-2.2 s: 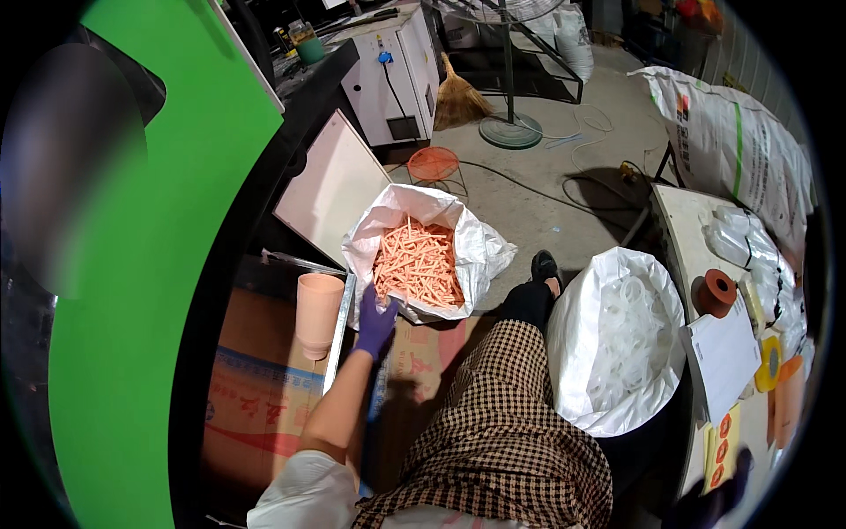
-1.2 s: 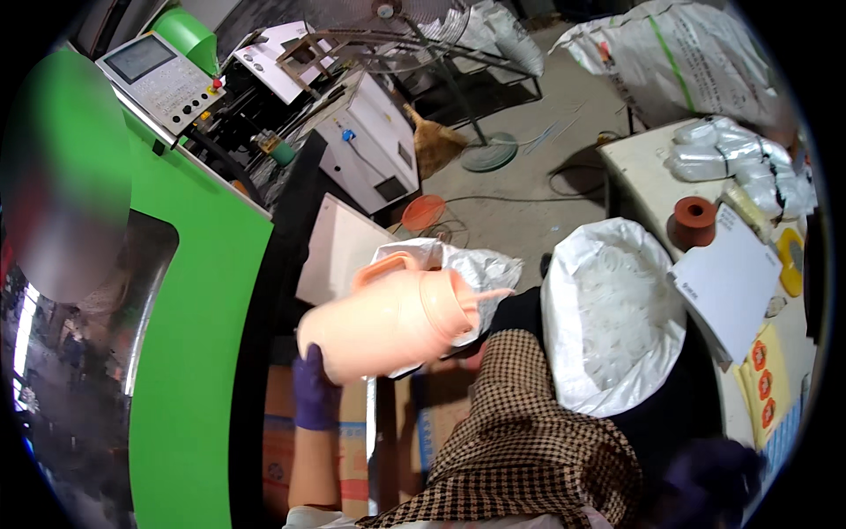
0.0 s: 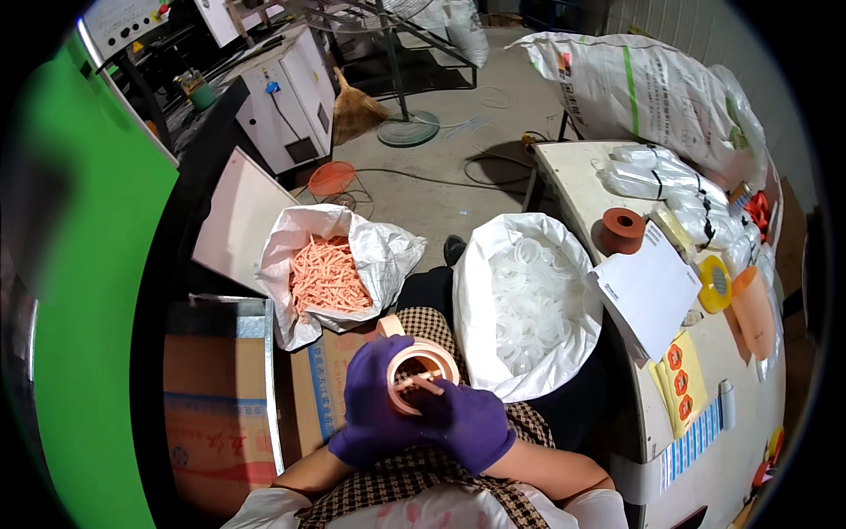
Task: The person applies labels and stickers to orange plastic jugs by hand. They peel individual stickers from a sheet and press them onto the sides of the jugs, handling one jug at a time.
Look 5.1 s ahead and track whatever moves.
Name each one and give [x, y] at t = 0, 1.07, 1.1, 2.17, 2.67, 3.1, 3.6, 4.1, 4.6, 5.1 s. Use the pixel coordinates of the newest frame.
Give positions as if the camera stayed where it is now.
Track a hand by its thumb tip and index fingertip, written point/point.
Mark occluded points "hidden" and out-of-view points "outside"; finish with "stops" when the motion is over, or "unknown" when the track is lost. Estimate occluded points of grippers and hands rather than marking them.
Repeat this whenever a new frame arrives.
peach plastic jug: [416, 373] [253, 238] [259, 243] [362, 349] [352, 349] [425, 342] [507, 341] [509, 342] [495, 346] [494, 324]
small blue label: hidden hidden hidden hidden hidden hidden hidden [642, 436] [527, 306] [505, 261]
left hand: [444, 394]/[412, 347] [245, 252]/[163, 226] [254, 262]/[168, 234] [401, 373]/[369, 322] [420, 387]/[406, 332] [433, 374]/[427, 337] [458, 418]/[477, 408] [456, 387]/[485, 393] [457, 416]/[480, 425] [440, 386]/[455, 368]
right hand: [415, 424]/[410, 384] [528, 299]/[517, 293] [528, 301]/[518, 296] [446, 394]/[431, 370] [406, 375]/[394, 370] [420, 379]/[408, 375] [657, 456]/[669, 452] [645, 437]/[650, 437] [532, 297]/[535, 303] [598, 337]/[612, 320]

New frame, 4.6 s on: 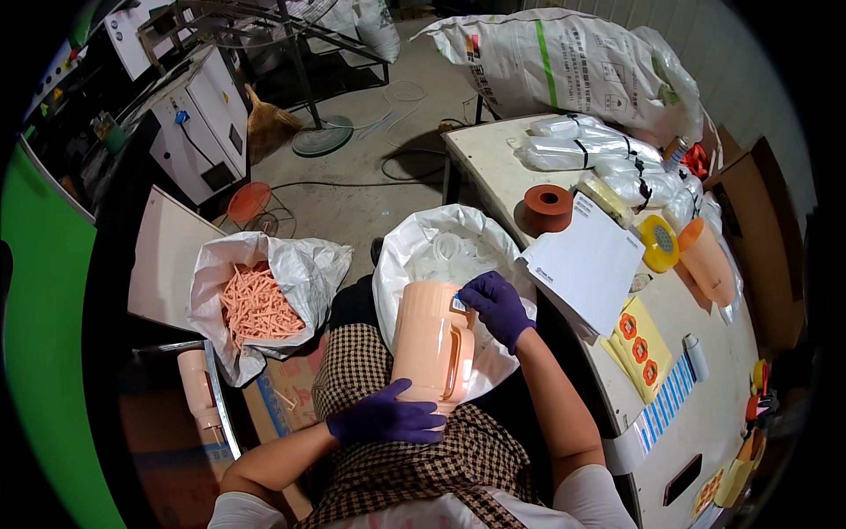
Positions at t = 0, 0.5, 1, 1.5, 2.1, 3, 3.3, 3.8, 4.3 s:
peach plastic jug: [431, 350] [408, 334] [399, 387] [410, 376] [418, 376] [423, 376] [423, 376] [419, 373] [402, 375]
orange flower sticker: [628, 325] [628, 325] [628, 325] [628, 325] [635, 333] [637, 362] [446, 404] [436, 386] [429, 388]
small blue label: [459, 303] [422, 264] hidden hidden hidden hidden hidden hidden hidden
left hand: [411, 425]/[436, 430] [381, 403]/[390, 383] [344, 312]/[384, 298] [384, 294]/[399, 286] [382, 289]/[407, 285] [388, 285]/[422, 281] [394, 285]/[422, 284] [387, 292]/[405, 291] [346, 311]/[374, 287]
right hand: [462, 293]/[466, 299] [538, 323]/[551, 304] [629, 345]/[640, 335] [628, 330]/[635, 328] [632, 328]/[637, 327] [636, 357]/[641, 342] [460, 390]/[467, 331] [462, 368]/[501, 319] [608, 307]/[613, 295]

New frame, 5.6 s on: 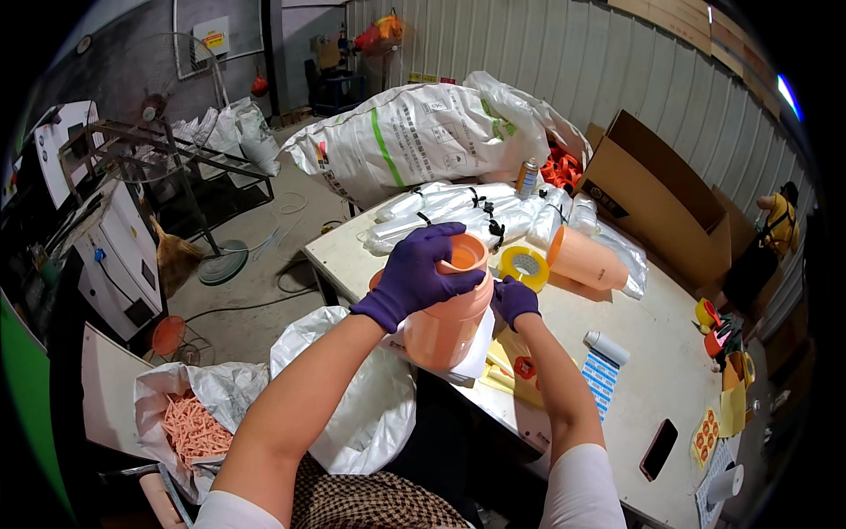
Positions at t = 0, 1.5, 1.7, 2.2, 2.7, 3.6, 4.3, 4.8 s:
peach plastic jug: [446, 311] [288, 467] [293, 466] [298, 462] [266, 486] [626, 272] hidden hidden
peach plastic jug: [159, 500] [159, 500] [159, 500] [159, 500] [159, 500] [159, 500] [173, 508] [136, 485]
orange flower sticker: hidden hidden hidden [343, 456] [257, 505] hidden hidden hidden
small tape-wrapped knife: [500, 286] hidden hidden hidden [513, 312] stops
clear logo label: hidden [333, 442] [335, 441] [280, 454] hidden hidden hidden hidden
left hand: [478, 277]/[457, 256] [334, 408]/[320, 368] [333, 427]/[314, 366] [263, 411]/[271, 391] [179, 449]/[188, 440] [248, 431]/[242, 426] outside [146, 523]/[146, 522]
right hand: [492, 291]/[496, 293] [360, 452]/[337, 445] [361, 455]/[338, 444] [448, 348]/[448, 311] [352, 522]/[329, 477] [612, 314]/[615, 305] [382, 443]/[355, 438] [377, 455]/[350, 448]

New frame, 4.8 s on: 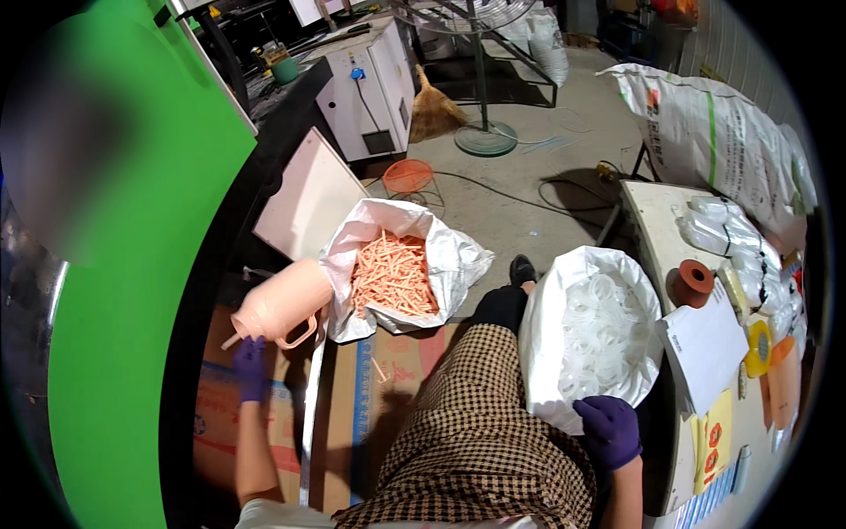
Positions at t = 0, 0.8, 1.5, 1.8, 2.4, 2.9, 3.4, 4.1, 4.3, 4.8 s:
peach plastic jug: [283, 303] [525, 407] [539, 398] [359, 237] [448, 380] [491, 380] [499, 373] [627, 388] [628, 396] [599, 383]
translucent plastic ring: hidden hidden hidden hidden [595, 344] [523, 381] hidden hidden hidden hidden
peach plastic sprue stick: [230, 341] [492, 398] hidden hidden hidden hidden hidden hidden hidden hidden
left hand: [260, 339]/[260, 337] [504, 426]/[478, 343] [497, 405]/[470, 327] [346, 252]/[255, 206] [437, 393]/[408, 334] [480, 391]/[467, 343] [507, 407]/[512, 360] [516, 439]/[528, 446] [521, 440]/[538, 450] [508, 433]/[530, 440]
right hand: [587, 423]/[579, 404] [487, 448]/[495, 409] [488, 435]/[476, 389] [607, 329]/[622, 336] [597, 338]/[614, 331] [531, 406]/[521, 381] [489, 398]/[481, 381] [677, 505]/[691, 500] [663, 519]/[673, 517] [665, 480]/[672, 480]

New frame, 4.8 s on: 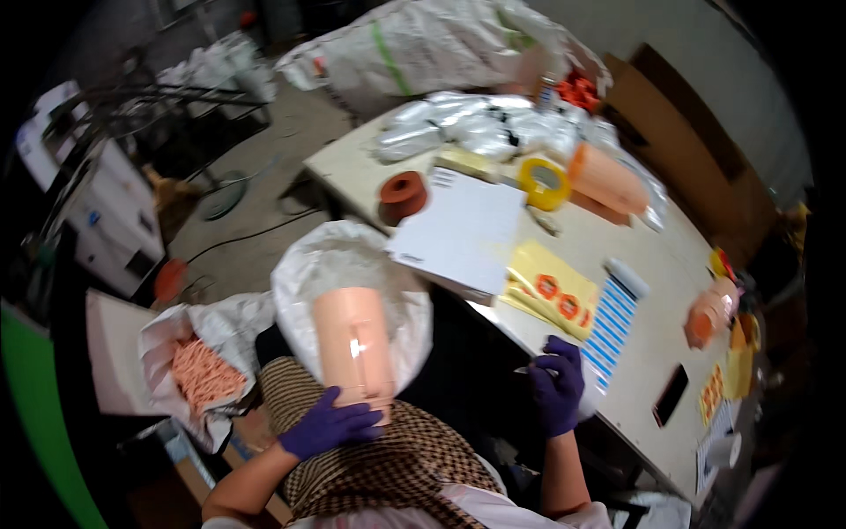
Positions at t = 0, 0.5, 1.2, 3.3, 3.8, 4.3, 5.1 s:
peach plastic jug: [353, 353] [360, 359] [254, 366] [333, 390] [333, 392] [328, 392] [307, 400]
orange flower sticker: [547, 286] [547, 286] [547, 286] [534, 329] [341, 398] [341, 395] [333, 399]
small blue label: [524, 369] [358, 310] hidden hidden hidden hidden hidden
left hand: [355, 430]/[376, 423] [358, 415]/[382, 412] [212, 365]/[192, 329] [272, 323]/[293, 317] [273, 327]/[297, 316] [264, 334]/[283, 329] [233, 360]/[261, 330]
right hand: [528, 369]/[536, 364] [352, 299]/[361, 302] [540, 317]/[545, 302] [535, 323]/[534, 304] [341, 388]/[328, 335] [353, 438]/[336, 389] [540, 213]/[546, 202]

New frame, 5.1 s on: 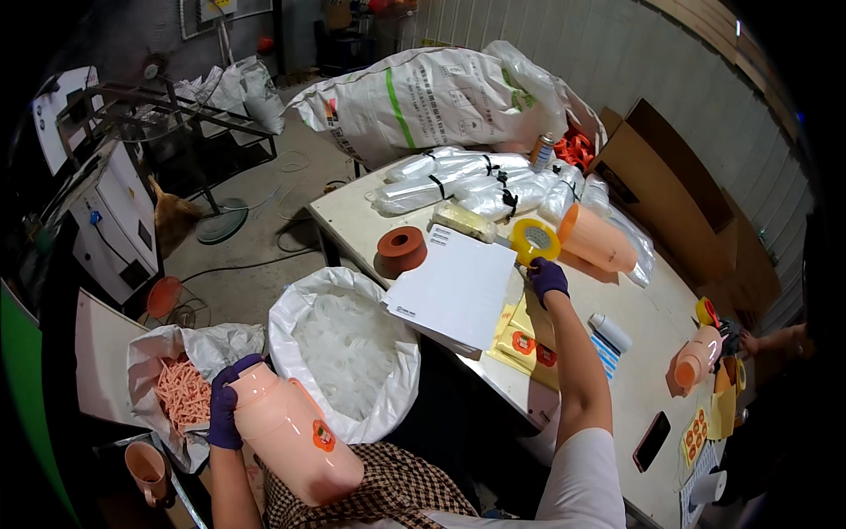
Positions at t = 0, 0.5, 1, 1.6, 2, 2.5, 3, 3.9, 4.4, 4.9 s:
peach plastic jug: [296, 434] [287, 436] [288, 437] [313, 431] [322, 425] [318, 426] [316, 428] [296, 421] [579, 328] hidden
orange flower sticker: [322, 435] [317, 432] [319, 434] [353, 432] hidden hidden hidden [310, 418] hidden hidden
small tape-wrapped knife: [531, 270] [449, 306] [428, 313] [429, 310] [411, 308] [328, 404] [324, 407] [499, 271] stops
clear logo label: [406, 312] [406, 312] [406, 312] [405, 308] [383, 310] [299, 412] [291, 416] hidden hidden hidden
left hand: [229, 388]/[255, 363] [221, 389]/[242, 368] [228, 386]/[252, 364] [276, 361]/[288, 354] [304, 359]/[301, 350] [298, 368]/[300, 341] [302, 377]/[300, 343] [225, 358]/[248, 354] [318, 372]/[327, 360] [205, 479]/[207, 478]
right hand: [528, 269]/[534, 259] [459, 318]/[443, 302] [436, 322]/[427, 313] [438, 320]/[426, 303] [435, 325]/[406, 315] [356, 399]/[319, 404] [350, 400]/[310, 411] [390, 449]/[373, 384] [547, 370]/[550, 351] [565, 306]/[565, 285]

